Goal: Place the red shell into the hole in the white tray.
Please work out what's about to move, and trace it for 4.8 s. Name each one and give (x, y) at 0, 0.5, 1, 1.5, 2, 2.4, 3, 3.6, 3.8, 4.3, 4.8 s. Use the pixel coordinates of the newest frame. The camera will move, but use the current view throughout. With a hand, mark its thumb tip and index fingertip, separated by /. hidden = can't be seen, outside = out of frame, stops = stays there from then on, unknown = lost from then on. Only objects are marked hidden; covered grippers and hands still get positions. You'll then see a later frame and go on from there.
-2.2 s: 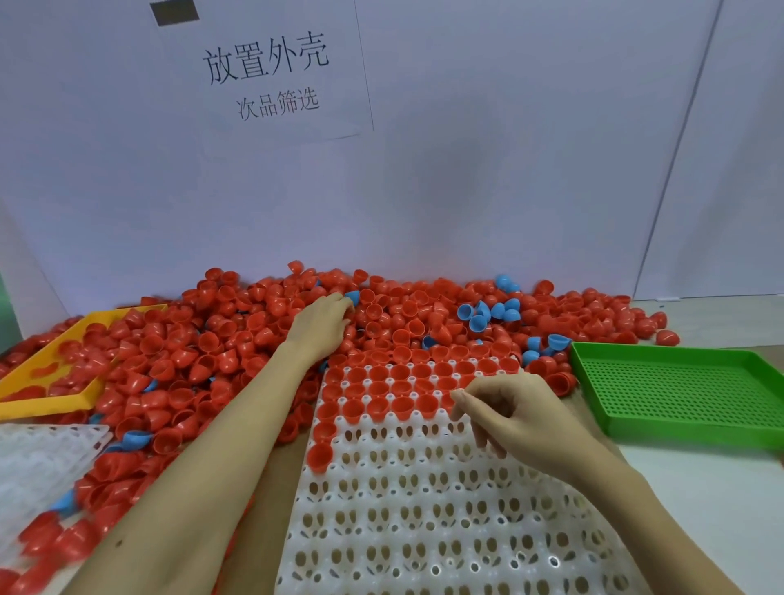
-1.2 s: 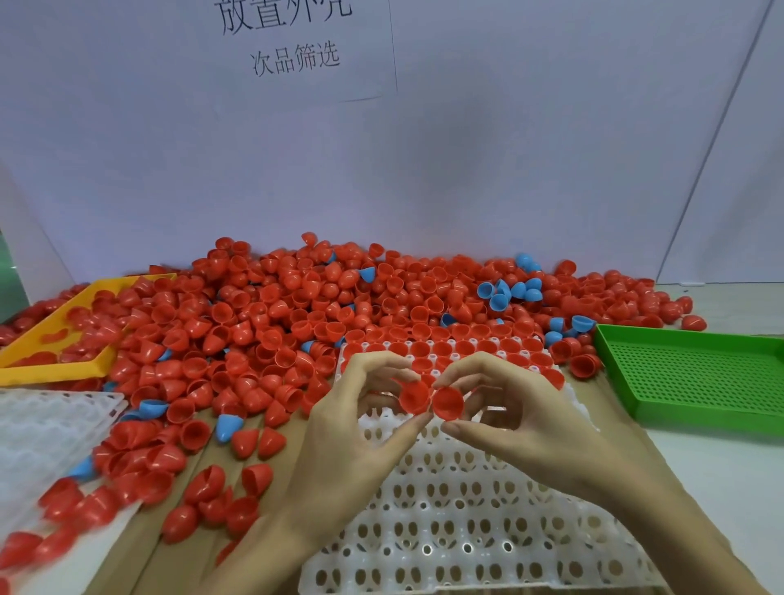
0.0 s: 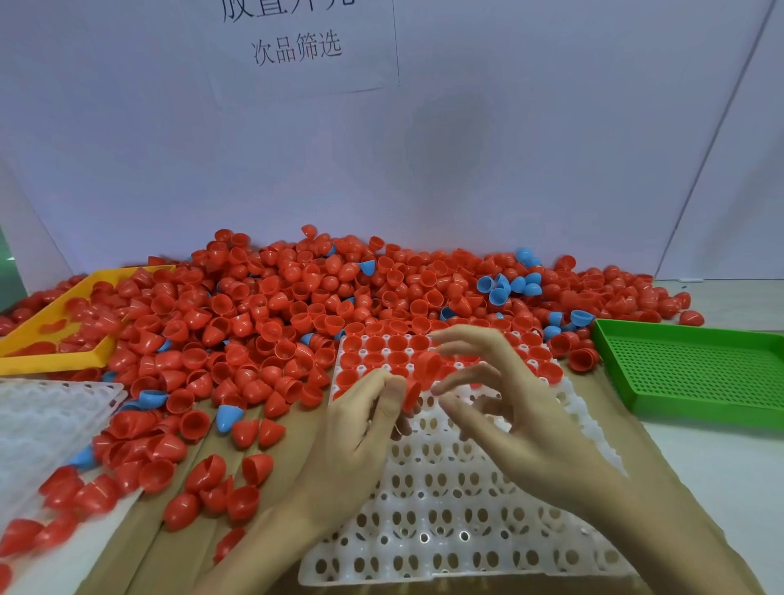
red shell: (409, 395) (418, 382) (360, 379) (372, 395) stops
red shell: (431, 369) (443, 402) (354, 404) (361, 425) (369, 422) stops
red shell: hidden hidden hidden hidden hidden hidden (399, 404) (394, 399) (391, 393) (407, 386) (417, 379)
red shell: hidden hidden hidden hidden hidden hidden (419, 382) (433, 391) (431, 385) (438, 382) (424, 413)
left hand: (400, 376)/(411, 417) (425, 400)/(426, 381) (357, 398)/(364, 387) (383, 416)/(383, 413) (290, 351)/(287, 344) (270, 350)/(281, 343) (406, 419)/(407, 398) (410, 414)/(395, 373) (397, 391)/(394, 365) (416, 410)/(398, 361) (418, 409)/(412, 398)
right hand: (443, 396)/(435, 341) (433, 409)/(438, 391) (475, 378)/(453, 372) (485, 375)/(461, 380) (483, 374)/(460, 378) (481, 376)/(456, 380) (436, 404)/(424, 369) (429, 414)/(431, 375) (429, 408)/(431, 365) (445, 380)/(428, 385) (432, 387)/(402, 418)

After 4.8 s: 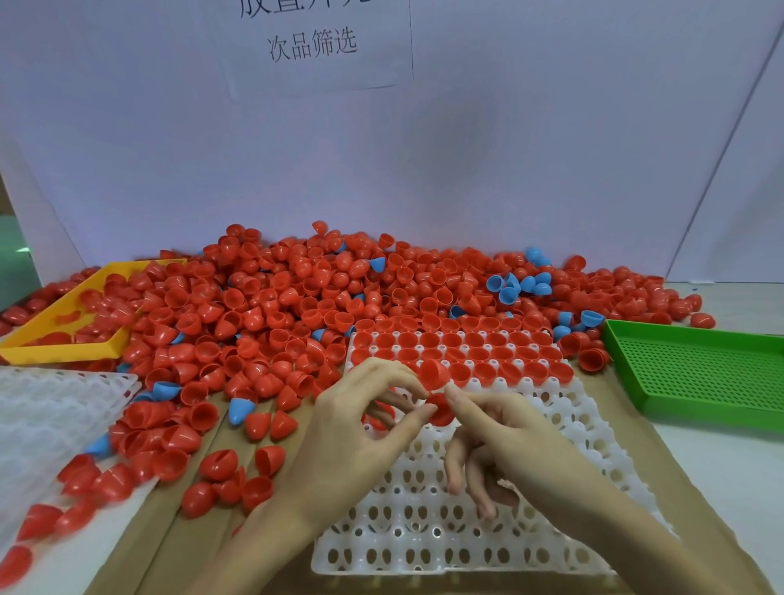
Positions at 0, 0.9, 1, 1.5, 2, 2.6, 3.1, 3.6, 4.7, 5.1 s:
red shell: (432, 375) (409, 391) stops
red shell: (440, 409) (410, 416) (401, 419) (411, 418) stops
red shell: hidden hidden hidden hidden (414, 391) (411, 392) (413, 402) (428, 402) (436, 392) (436, 392)
red shell: hidden hidden hidden hidden (442, 377) (448, 394) (435, 383) (443, 385) (439, 417) (438, 417)
left hand: (433, 405)/(427, 394) (427, 426)/(422, 425) (423, 413)/(419, 416) (312, 323)/(319, 328) (434, 407)/(412, 408) (428, 408)/(409, 363) (410, 381)/(422, 397) (436, 415)/(436, 384) (340, 351)/(346, 364) (278, 345)/(274, 325)
right hand: (447, 383)/(416, 414) (462, 375)/(430, 405) (463, 375)/(431, 406) (469, 373)/(438, 401) (449, 392)/(443, 357) (442, 408)/(438, 376) (445, 395)/(434, 370) (459, 377)/(442, 396) (453, 408)/(436, 406) (465, 395)/(445, 397)

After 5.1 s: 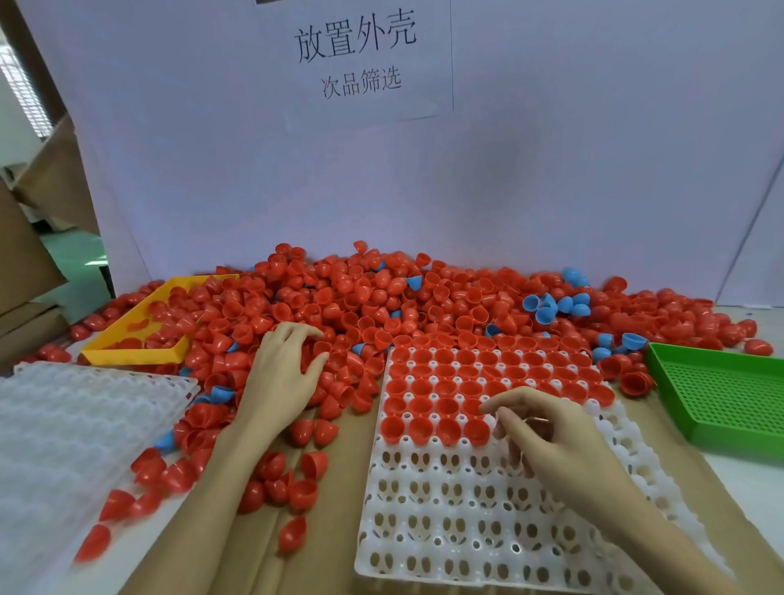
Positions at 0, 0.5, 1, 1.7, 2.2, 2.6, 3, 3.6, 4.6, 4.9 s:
red shell: hidden hidden (337, 325) (459, 429) (454, 397) (459, 401) (459, 410) (479, 431) (508, 432) (507, 433)
red shell: hidden hidden hidden (482, 410) (488, 408) (459, 433) (471, 409) (471, 399) (502, 408) (502, 408)
left hand: (323, 356)/(319, 337) (334, 323)/(332, 301) (359, 324)/(351, 306) (484, 443)/(468, 375) (460, 414)/(456, 377) (453, 401)/(465, 371) (480, 430)/(477, 398) (481, 426)/(494, 441) (398, 334)/(411, 355) (356, 317)/(358, 295)
right hand: (503, 411)/(483, 412) (503, 408)/(484, 412) (504, 408)/(483, 413) (484, 417)/(469, 393) (485, 418)/(471, 382) (475, 426)/(463, 413) (483, 408)/(469, 417) (484, 426)/(484, 412) (509, 410)/(498, 410) (514, 408)/(499, 410)

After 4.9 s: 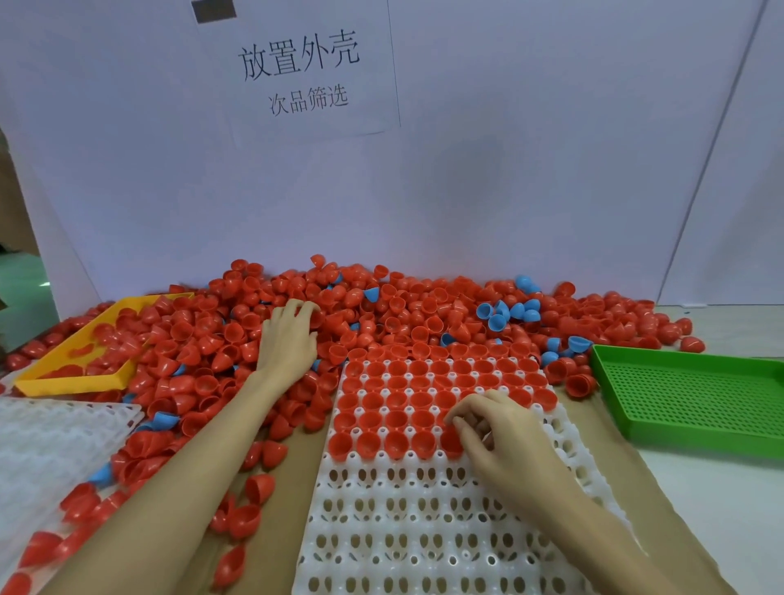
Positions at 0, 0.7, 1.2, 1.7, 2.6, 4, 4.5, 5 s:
red shell: hidden (400, 399) (408, 404) (412, 405) (475, 418) hidden hidden hidden
red shell: hidden (427, 405) (439, 413) (428, 437) (481, 442) hidden hidden hidden
red shell: hidden hidden hidden hidden hidden (412, 433) (403, 425) (399, 418)
red shell: hidden hidden hidden hidden hidden (436, 415) (433, 412) (424, 402)
left hand: (312, 332)/(314, 310) (411, 413)/(415, 387) (411, 423)/(408, 389) (411, 420)/(427, 391) (418, 445)/(431, 445) (406, 446)/(414, 428) (416, 442)/(398, 391) (396, 409)/(402, 389)
right hand: (459, 417)/(445, 420) (434, 416)/(430, 377) (429, 429)/(426, 381) (433, 425)/(416, 403) (479, 429)/(463, 423) (435, 428)/(425, 387) (427, 437)/(423, 394) (433, 417)/(425, 397)

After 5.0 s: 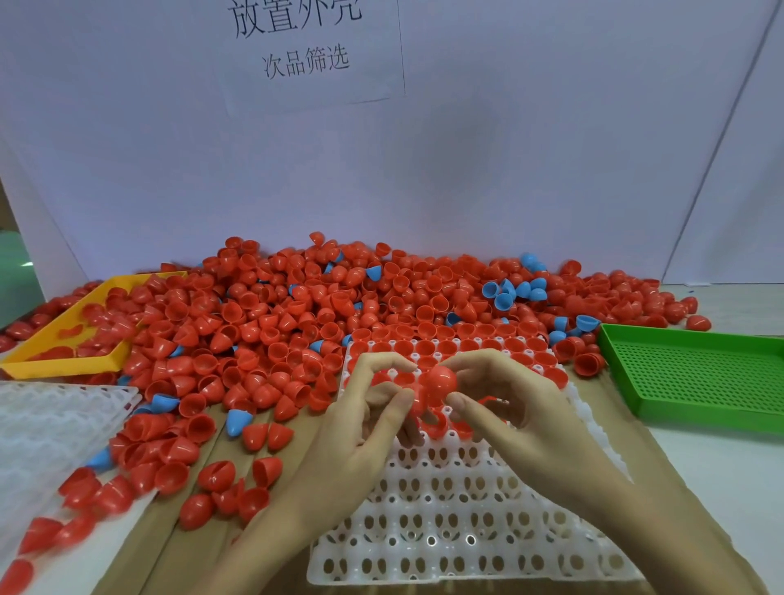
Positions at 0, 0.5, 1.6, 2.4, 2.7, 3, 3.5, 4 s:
red shell: (414, 400) (414, 398) (510, 387) (512, 396) stops
red shell: (440, 383) (444, 398) (521, 403) (521, 422) stops
red shell: hidden hidden hidden hidden hidden (435, 314) (436, 398) (426, 384)
red shell: hidden hidden hidden hidden hidden hidden (464, 391) (454, 404)
left hand: (412, 390)/(416, 370) (406, 377)/(417, 397) (390, 379)/(399, 401) (424, 306)/(428, 309) (437, 309)/(425, 320) (450, 315)/(441, 303) (448, 417)/(439, 372) (433, 398)/(439, 370)
right hand: (450, 399)/(441, 378) (450, 397)/(445, 360) (521, 394)/(501, 392) (502, 404)/(503, 402) (503, 402)/(503, 400) (505, 387)/(500, 388) (470, 409)/(458, 375) (474, 395)/(448, 368)

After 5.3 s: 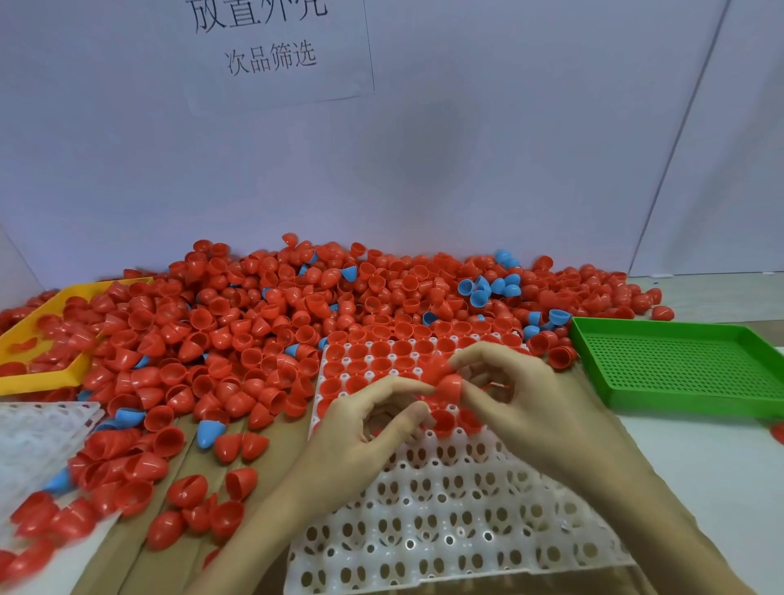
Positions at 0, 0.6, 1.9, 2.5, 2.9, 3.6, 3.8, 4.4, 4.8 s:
red shell: (435, 372) (516, 392) stops
red shell: (450, 389) (527, 415) stops
red shell: hidden hidden hidden (405, 416) (400, 390) (475, 381) (534, 373) (543, 391) hidden
red shell: hidden hidden hidden (428, 401) (432, 395) (484, 396) (545, 394) (556, 415) (556, 415)
left hand: (422, 402)/(436, 388) (420, 403)/(431, 428) (391, 315)/(382, 287) (427, 433)/(414, 388) (416, 408)/(392, 357) (422, 413)/(426, 413) (432, 429)/(432, 443) (430, 416)/(433, 428) (396, 329)/(394, 316)
right hand: (447, 385)/(443, 373) (525, 396)/(512, 395) (514, 377)/(502, 381) (426, 417)/(418, 387) (432, 409)/(427, 383) (484, 392)/(467, 387) (537, 386)/(533, 385) (531, 371)/(529, 379) (522, 368)/(516, 377)

